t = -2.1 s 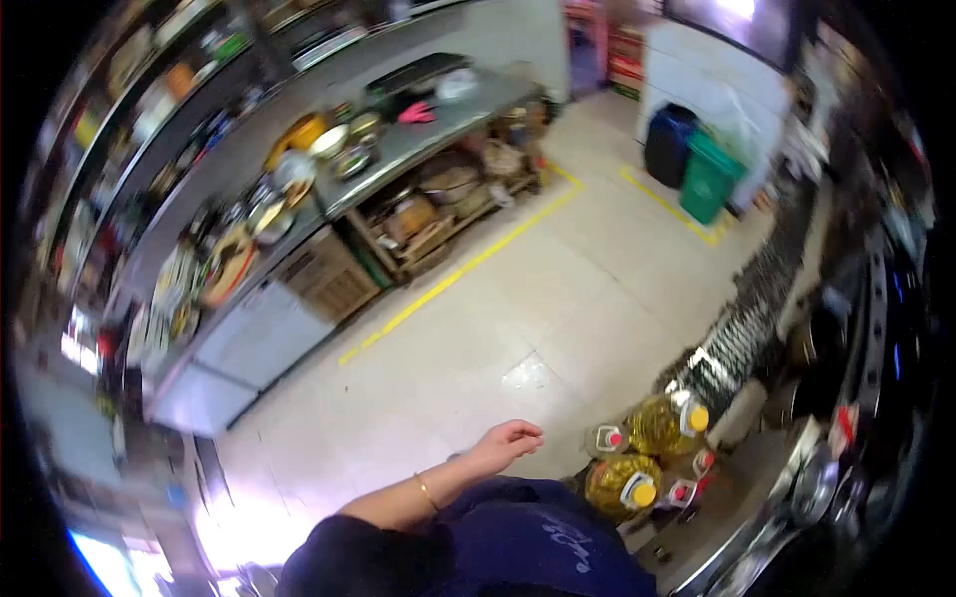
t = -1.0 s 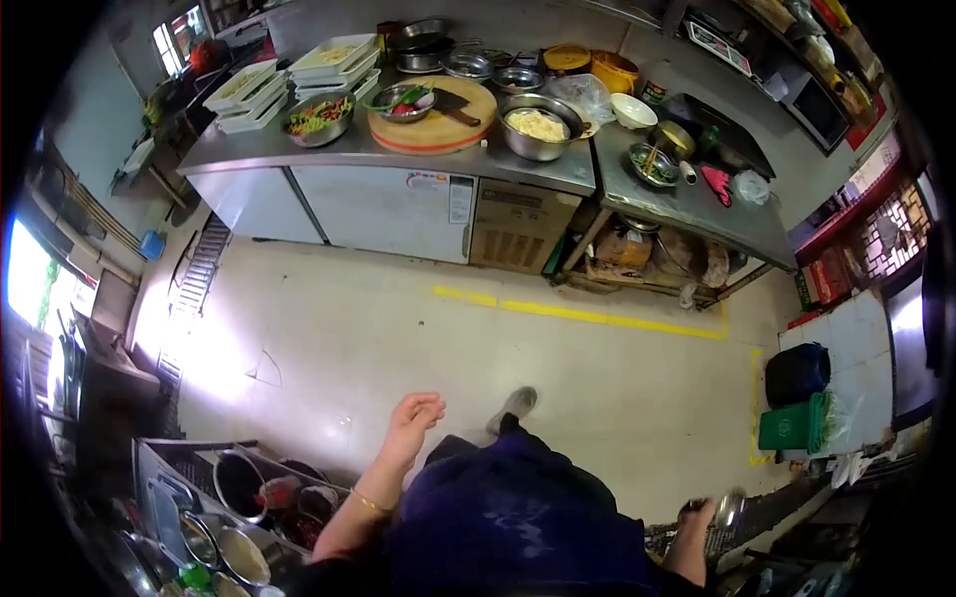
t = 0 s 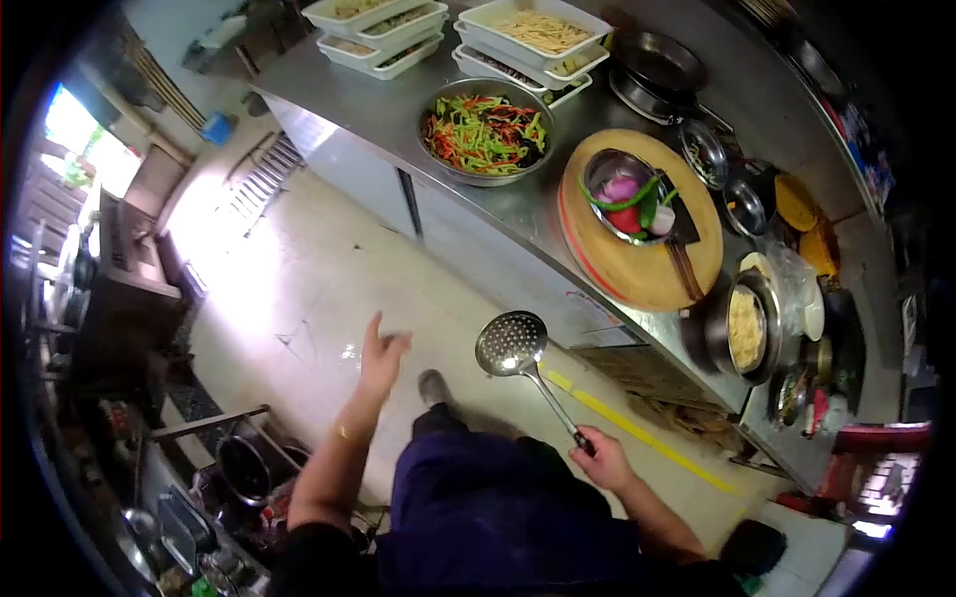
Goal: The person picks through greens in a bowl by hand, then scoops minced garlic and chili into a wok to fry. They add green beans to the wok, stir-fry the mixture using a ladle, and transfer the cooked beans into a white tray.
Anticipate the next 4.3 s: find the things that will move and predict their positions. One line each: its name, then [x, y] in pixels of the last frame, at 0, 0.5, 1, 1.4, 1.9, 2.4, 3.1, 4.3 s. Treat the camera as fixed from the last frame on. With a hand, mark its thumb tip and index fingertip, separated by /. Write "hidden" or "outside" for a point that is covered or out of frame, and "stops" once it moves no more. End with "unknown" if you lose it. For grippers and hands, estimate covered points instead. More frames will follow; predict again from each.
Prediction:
perforated steel skimmer ladle: [529, 369] [542, 328] [396, 277] [502, 321] [498, 298] [445, 309] [455, 275] [802, 390]
steel refrigerator door: [493, 276] [494, 269] [489, 386] [517, 432] [516, 434] [517, 435] [476, 330] hidden
left hand: [403, 335]/[381, 314] [425, 189]/[417, 177] [353, 372]/[355, 368] [364, 462]/[367, 451] [365, 460]/[363, 448] [367, 459]/[369, 447] [345, 305]/[350, 310] [749, 316]/[747, 310]
right hand: [571, 454]/[574, 432] [547, 408]/[563, 388] [447, 309]/[442, 305] [495, 308]/[495, 310] [509, 314]/[508, 318] [462, 334]/[461, 333] [473, 395]/[476, 368] [773, 428]/[778, 420]

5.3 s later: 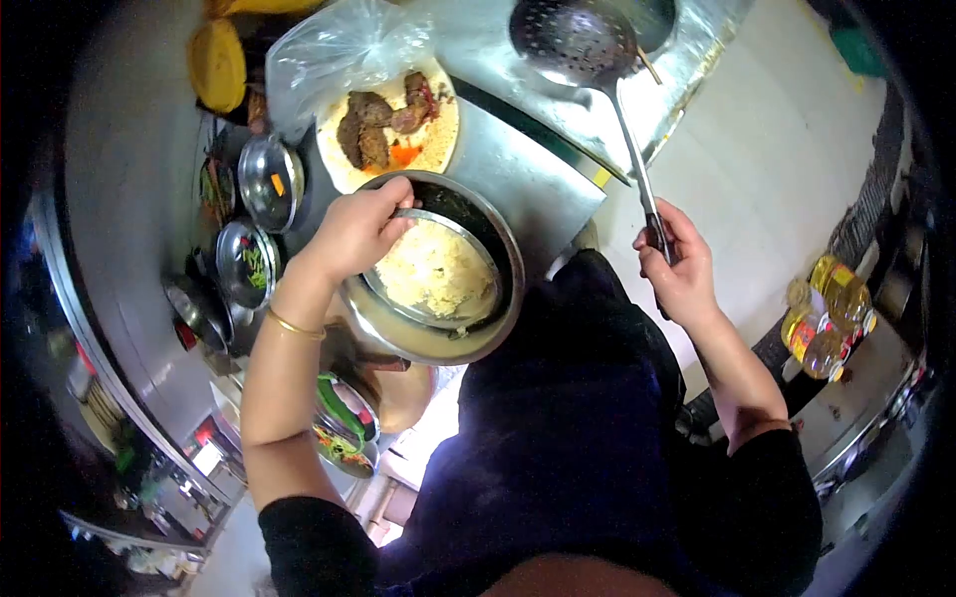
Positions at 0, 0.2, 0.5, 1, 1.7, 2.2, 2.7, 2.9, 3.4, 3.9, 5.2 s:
perforated steel skimmer ladle: [612, 97] [622, 86] [549, 80] [463, 103] [384, 4] [616, 43] [522, 93] [522, 92] [499, 89] stops
shallow steel bowl of minced garlic: [435, 269] [423, 275] [388, 250] [330, 367] [427, 364] [524, 134] [478, 98] stops
large steel mixing bowl: [430, 269] [430, 269] [430, 269] [428, 269] [346, 241] [346, 241] [346, 241] [346, 241] [356, 236] [379, 268] [387, 271]
bunch of dark green seaweed strips: hidden hidden hidden [424, 280] [351, 255] [351, 255] [351, 255] [351, 255] [354, 269] [363, 287] [202, 400]
left hand: [407, 223]/[403, 208] [373, 230]/[363, 221] [321, 267]/[318, 261] [350, 426]/[337, 407] [422, 425]/[408, 393] [516, 194]/[514, 183] [464, 293]/[471, 270] [436, 343]/[442, 324] [378, 325]/[364, 310] [399, 365]/[389, 336] [256, 373]/[280, 364]
right hand: [646, 250]/[646, 204] [655, 250]/[654, 199] [611, 263]/[602, 202] [520, 246]/[505, 218] [450, 153]/[428, 112] [702, 207]/[687, 164] [608, 143]/[589, 121] [603, 144]/[592, 108] [381, 266]/[330, 231] [348, 266]/[325, 237] [165, 448]/[122, 376]

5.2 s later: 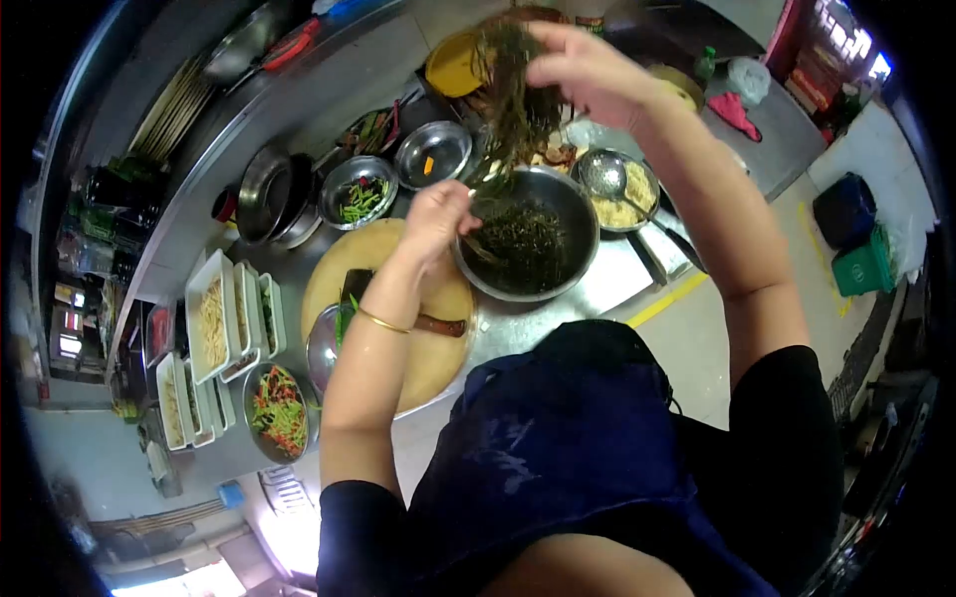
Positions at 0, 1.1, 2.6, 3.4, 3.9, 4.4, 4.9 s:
bunch of dark green seaweed strips: [515, 119] [475, 109] [511, 201] [511, 246] [515, 244] [517, 222] [484, 160]
left hand: [465, 178]/[473, 194] outside/[419, 23] [500, 163]/[509, 170] [468, 158]/[474, 164] [484, 212]/[480, 216] [491, 200]/[487, 196] [466, 105]/[478, 109]
right hand: [519, 87]/[501, 59] [494, 158]/[485, 171] [514, 133]/[518, 149] [533, 240]/[515, 211] [516, 233]/[505, 220] [521, 213]/[504, 195] [512, 165]/[491, 146]

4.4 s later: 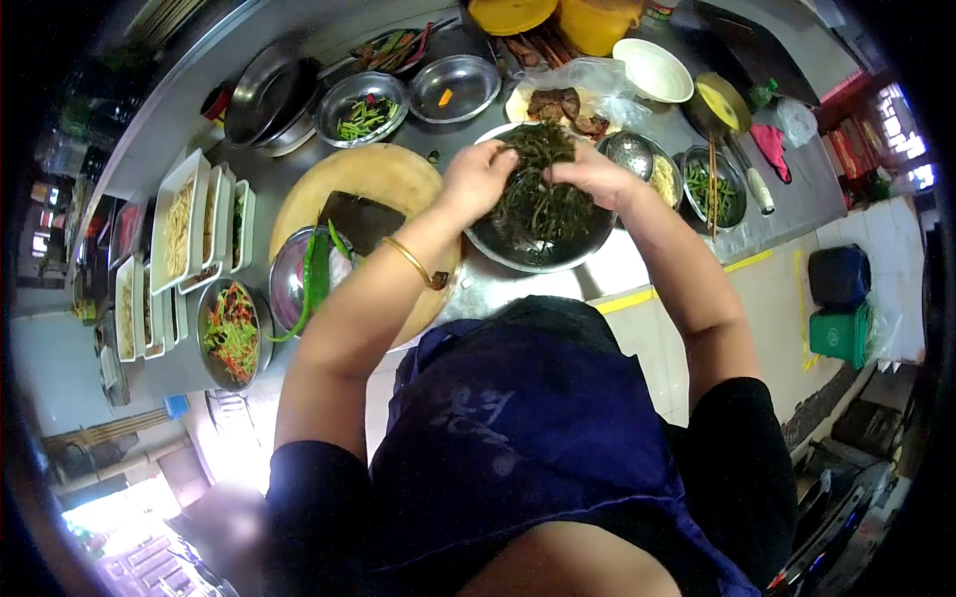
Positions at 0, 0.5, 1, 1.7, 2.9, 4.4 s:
bunch of dark green seaweed strips: [538, 187] [528, 111] [514, 46] [544, 138] [516, 213] [512, 223]
left hand: [515, 155]/[510, 149] [531, 43]/[542, 52] outside [499, 39]/[507, 38] [464, 154]/[484, 167] unknown
right hand: [546, 178]/[529, 152] [556, 125]/[536, 97] [532, 121]/[499, 123] [571, 145]/[572, 152] [525, 213]/[515, 187] [526, 230]/[515, 210]

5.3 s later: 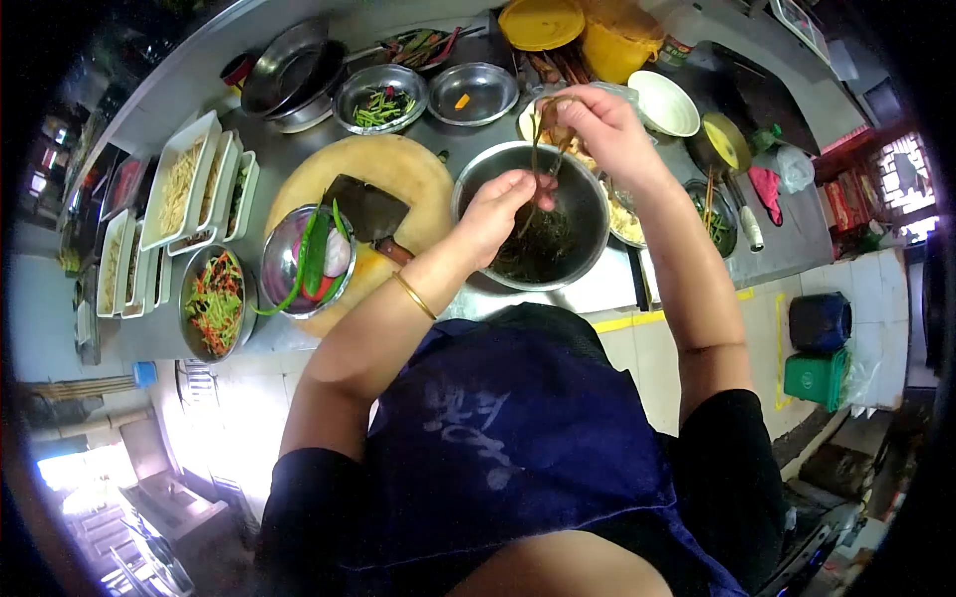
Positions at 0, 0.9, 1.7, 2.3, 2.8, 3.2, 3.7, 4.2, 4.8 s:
bunch of dark green seaweed strips: [538, 179] [511, 230] [518, 215] [516, 240] [536, 219] [530, 234] stops
left hand: [531, 177]/[549, 184] [471, 176]/[473, 186] [445, 173]/[468, 180] [467, 185]/[481, 189] [525, 208]/[528, 197] [515, 191]/[522, 187] [528, 169]/[541, 168] [511, 127]/[528, 140] [703, 520]/[700, 492]
right hand: [562, 107]/[544, 109] [531, 235]/[516, 206] [539, 218]/[528, 180] [522, 232]/[523, 227] [538, 182]/[531, 178] [555, 207]/[549, 198] [552, 177]/[544, 152] [545, 205]/[536, 208] [558, 229]/[551, 233]

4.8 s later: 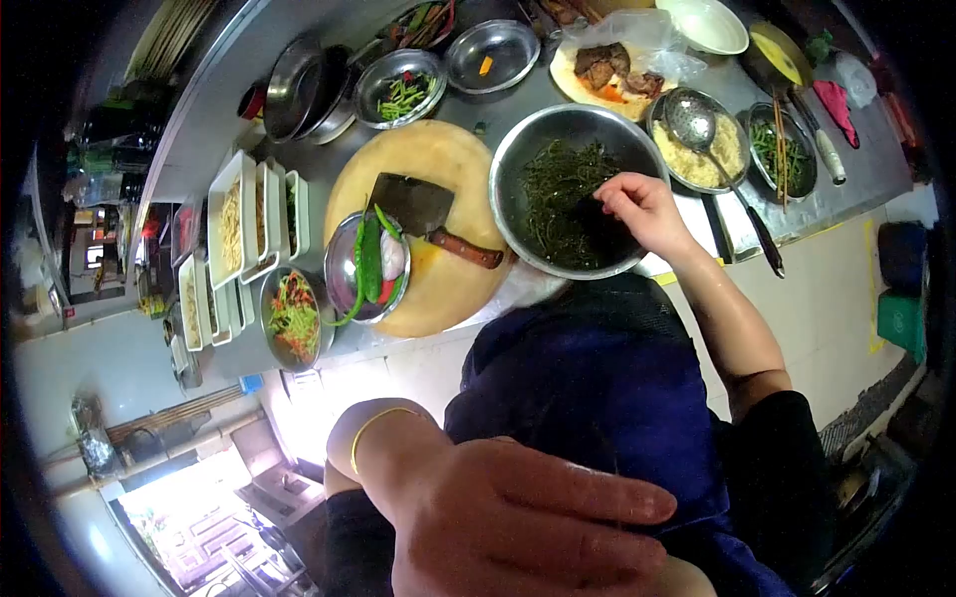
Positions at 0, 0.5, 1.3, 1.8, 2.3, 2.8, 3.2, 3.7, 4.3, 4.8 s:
bunch of dark green seaweed strips: [571, 201] [567, 202] [562, 205] [567, 190] [576, 145] [566, 196] stops
left hand: outside [567, 578]/[594, 559] [449, 494]/[455, 480] [526, 262]/[524, 231] [467, 298]/[468, 282] [460, 298]/[459, 283] [480, 292]/[482, 278] [584, 220]/[588, 199] [564, 212]/[553, 212] [542, 195]/[534, 203]
right hand: [607, 194]/[601, 199] [587, 212]/[577, 177] [535, 154]/[537, 146] [578, 200]/[563, 173] [568, 155]/[548, 99] [547, 181]/[557, 174] [565, 192]/[545, 145] [670, 169]/[612, 129] [761, 207]/[750, 194] [772, 201]/[760, 206]

